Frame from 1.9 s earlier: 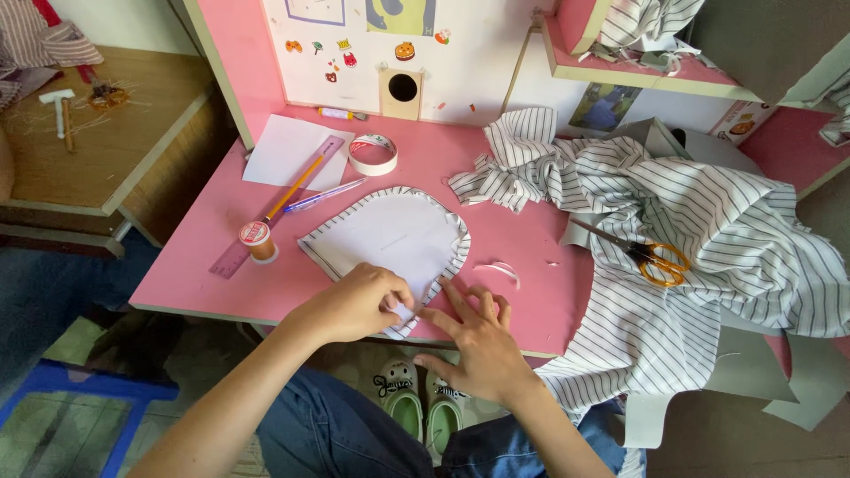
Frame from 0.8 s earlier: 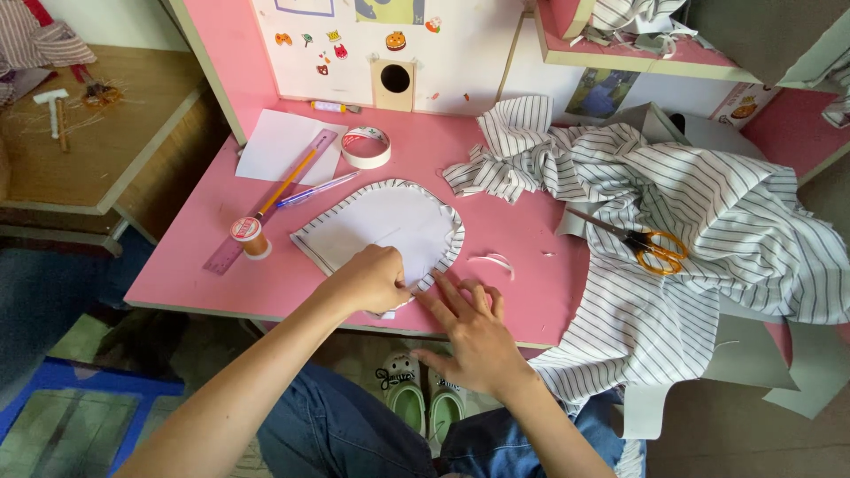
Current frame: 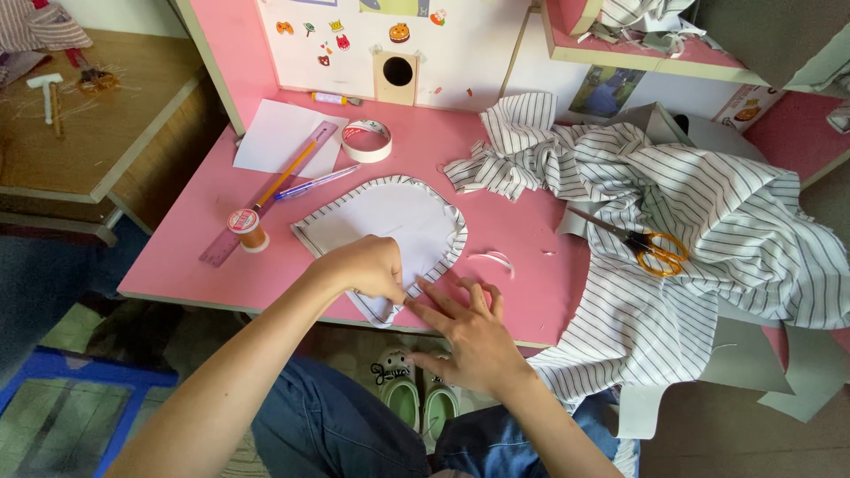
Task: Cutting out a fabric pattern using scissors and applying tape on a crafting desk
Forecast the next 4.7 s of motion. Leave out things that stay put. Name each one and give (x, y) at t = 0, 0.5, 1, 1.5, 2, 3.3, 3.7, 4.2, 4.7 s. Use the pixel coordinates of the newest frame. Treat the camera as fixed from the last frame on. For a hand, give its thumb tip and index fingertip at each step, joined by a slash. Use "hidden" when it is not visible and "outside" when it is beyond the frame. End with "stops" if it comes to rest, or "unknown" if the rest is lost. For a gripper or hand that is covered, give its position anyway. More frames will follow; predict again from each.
white fabric pattern piece with striped edge: (382, 232) (385, 233) (376, 216) (375, 218) (373, 221) (373, 243) stops
left hand: (394, 300)/(378, 302) (407, 305)/(370, 303) (379, 269)/(386, 273) (401, 290)/(386, 264) (374, 288)/(380, 271) (402, 300)/(406, 304) (406, 304)/(387, 300) (414, 308)/(410, 316) (413, 305)/(398, 299)
right hand: (405, 360)/(405, 299) (400, 371)/(402, 304) (396, 346)/(400, 276) (379, 358)/(396, 275) (380, 352)/(414, 263) (409, 394)/(418, 305) (416, 388)/(423, 309) (421, 381)/(425, 316) (422, 379)/(426, 317)

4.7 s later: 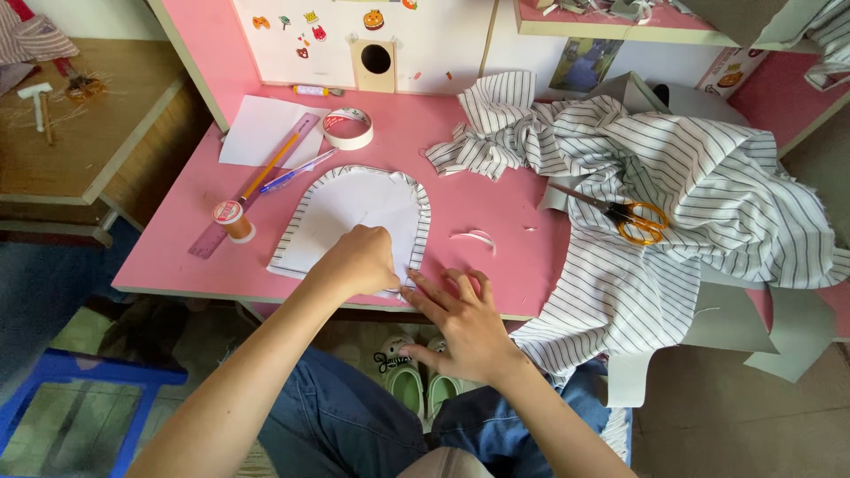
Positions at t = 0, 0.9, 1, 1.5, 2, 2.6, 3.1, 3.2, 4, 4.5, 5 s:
left hand: (393, 283)/(379, 278) (395, 285)/(380, 270) (394, 286)/(380, 270) (392, 292)/(377, 273) (397, 293)/(389, 268) (390, 287)/(384, 267) (394, 288)/(387, 266) (390, 287)/(382, 280) (389, 285)/(388, 294) (390, 288)/(382, 280) (382, 283)/(384, 298)

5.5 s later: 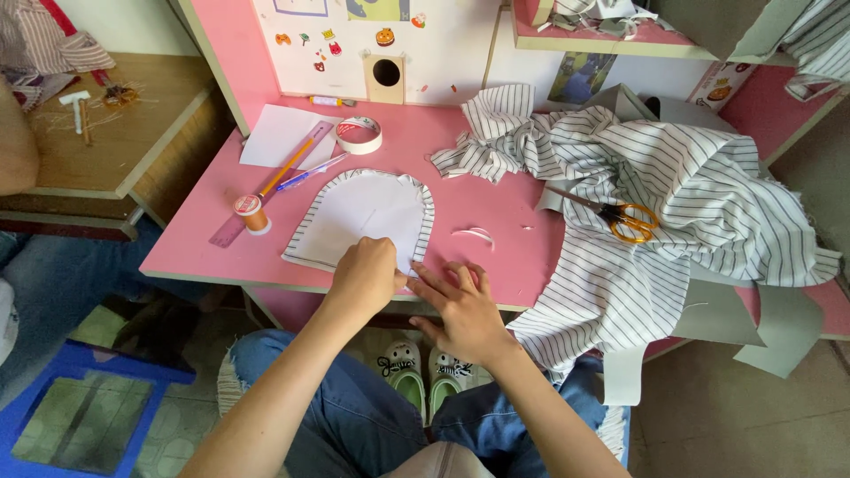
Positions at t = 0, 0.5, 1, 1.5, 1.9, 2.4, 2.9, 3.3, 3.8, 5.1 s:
long white tape backing strip: hidden hidden hidden hidden hidden hidden hidden (440, 203) (469, 236) (469, 236)
left hand: (396, 277)/(385, 276) (390, 267)/(388, 284) (400, 273)/(408, 273) (400, 279)/(409, 276) (381, 267)/(377, 283) (405, 277)/(411, 286) (378, 260)/(367, 252) (439, 205)/(437, 203) (383, 222)/(387, 224) (333, 257)/(318, 259)

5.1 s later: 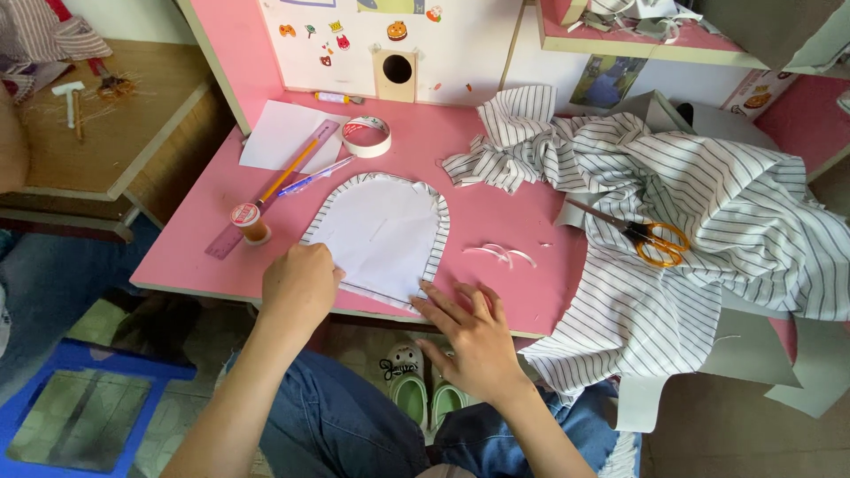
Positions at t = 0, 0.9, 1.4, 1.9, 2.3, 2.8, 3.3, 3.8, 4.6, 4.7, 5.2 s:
roll of white tape: (367, 137) (367, 137) (367, 137) (367, 137) (367, 137) (367, 137) (371, 138) (387, 126) (533, 250) (535, 250) (537, 257)
orange-handled scissors: (636, 232) (636, 232) (636, 232) (636, 232) (630, 234) (634, 230) (599, 250) (589, 238) (604, 238) (601, 241) (596, 247)
short curled tape backing strip: hidden hidden (287, 204) (502, 228) stops
left hand: (336, 273)/(320, 274) (327, 277)/(321, 292) (284, 208)/(280, 211) (515, 205)/(499, 223) (468, 220)/(465, 222) (346, 192)/(353, 185) (368, 154)/(369, 150) (377, 146)/(380, 142) (512, 241)/(520, 218) (509, 248)/(515, 214) (510, 259)/(517, 221)
right hand: (416, 341)/(413, 298) (418, 342)/(415, 299) (417, 343)/(415, 298) (457, 358)/(452, 316) (649, 259)/(637, 227) (651, 250)/(643, 222) (597, 260)/(618, 217) (579, 258)/(599, 223) (566, 260)/(574, 223) (564, 254)/(573, 229) (555, 262)/(573, 240)

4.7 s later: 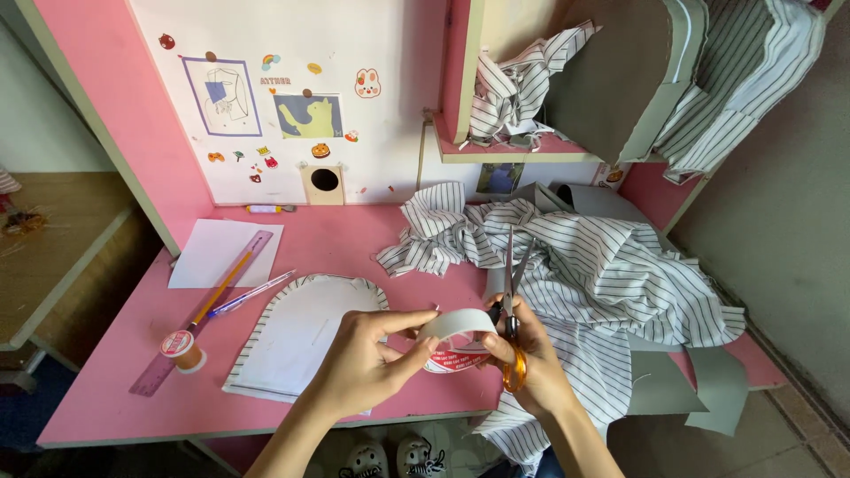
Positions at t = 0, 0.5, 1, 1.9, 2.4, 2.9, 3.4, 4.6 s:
roll of white tape: (458, 340) (461, 345) (446, 353) (437, 360) (435, 358) (433, 360) (392, 363) (400, 373)
orange-handled scissors: (511, 320) (509, 326) (489, 334) (477, 336) (475, 334) (467, 334) (477, 356) (472, 359)
left hand: (434, 345)/(435, 312) (437, 354)/(438, 318) (415, 365)/(425, 334) (412, 379)/(417, 363) (405, 366)/(421, 349) (401, 385)/(400, 325) (389, 378)/(393, 324) (400, 384)/(408, 333)
right hand: (484, 338)/(488, 313) (478, 346)/(490, 322) (457, 348)/(469, 315) (446, 350)/(457, 316) (446, 348)/(456, 316) (451, 332)/(435, 347) (467, 392)/(467, 349) (462, 403)/(460, 350)

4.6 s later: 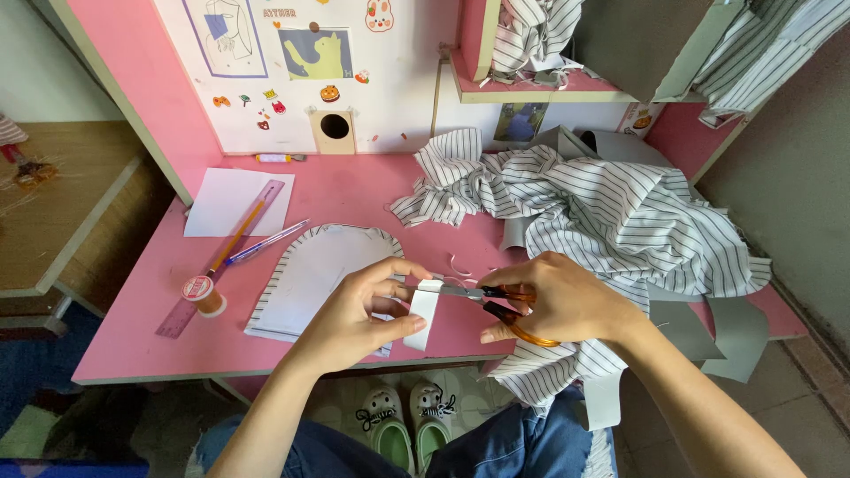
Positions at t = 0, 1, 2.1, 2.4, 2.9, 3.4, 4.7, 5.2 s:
white fabric pattern piece with striped edge: (323, 284) (323, 284) (329, 289) (341, 319) (333, 315) (333, 315) (349, 379) (352, 382)
roll of white tape: (420, 315) (372, 229) (337, 206) stops
orange-handled scissors: (494, 300) (522, 271) (477, 364) (441, 359) (437, 339) (424, 330) (466, 450) (464, 447)
small cut piece of white tape: (429, 284) (353, 163) (358, 309) (386, 348) (357, 405) (366, 413) hidden hidden
left hand: (421, 323)/(428, 275) (363, 204)/(351, 166) (365, 374)/(354, 321) (394, 392)/(385, 358) (384, 421)/(359, 410) (385, 424)/(369, 412) (431, 392)/(419, 425) (437, 394)/(424, 427)
right hand: (483, 343)/(480, 294) (500, 298)/(510, 266) (457, 385)/(471, 358) (412, 380)/(442, 354) (433, 358)/(447, 336) (416, 352)/(421, 323) (449, 464)/(444, 436) (451, 462)/(443, 432)

